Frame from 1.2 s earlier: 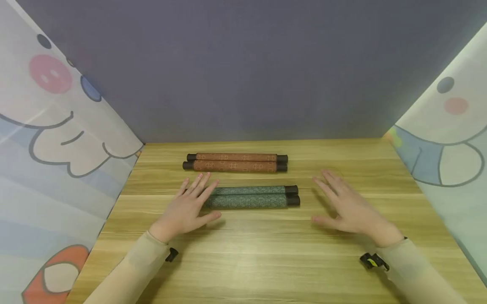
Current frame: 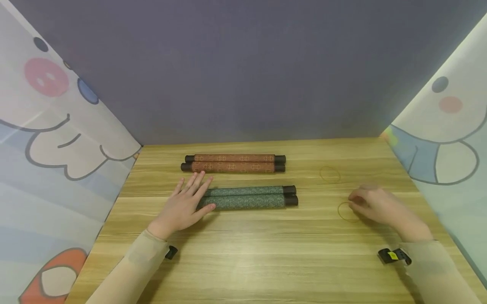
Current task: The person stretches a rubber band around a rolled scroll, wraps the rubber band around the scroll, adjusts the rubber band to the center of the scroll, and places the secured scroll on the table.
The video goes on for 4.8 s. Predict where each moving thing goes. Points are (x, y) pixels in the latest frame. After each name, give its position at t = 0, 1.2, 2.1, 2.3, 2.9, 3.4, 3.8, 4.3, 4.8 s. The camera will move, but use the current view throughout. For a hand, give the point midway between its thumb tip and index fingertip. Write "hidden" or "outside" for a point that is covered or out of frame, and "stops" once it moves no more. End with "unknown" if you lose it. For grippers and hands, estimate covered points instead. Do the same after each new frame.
yellow rubber band: (347, 211) (287, 177) (265, 170) (261, 170) (258, 171) (256, 163) (268, 161) (264, 163) (262, 168)
right hand: (355, 207) (292, 178) (271, 167) (269, 167) (266, 169) (267, 164) (274, 152) (264, 147) (254, 167)

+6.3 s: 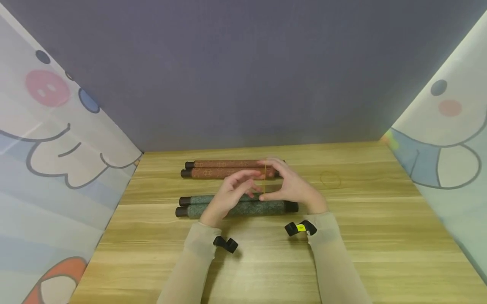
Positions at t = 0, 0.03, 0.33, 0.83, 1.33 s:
yellow rubber band: (265, 180) (265, 180) (274, 180) (286, 181) (289, 181)
left hand: (256, 179) (256, 179) (236, 178) (208, 200) (213, 208)
right hand: (258, 183) (258, 183) (267, 182) (279, 183) (283, 183)

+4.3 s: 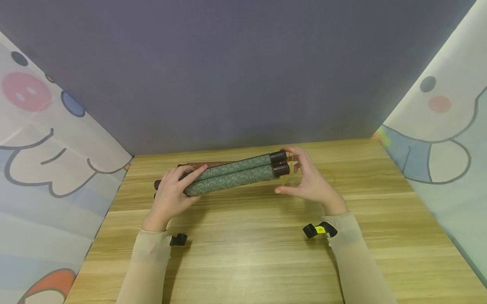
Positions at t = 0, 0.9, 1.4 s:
green patterned rolled scroll: (224, 177) (229, 184) (228, 188)
yellow rubber band: (287, 172) (283, 177) (282, 181)

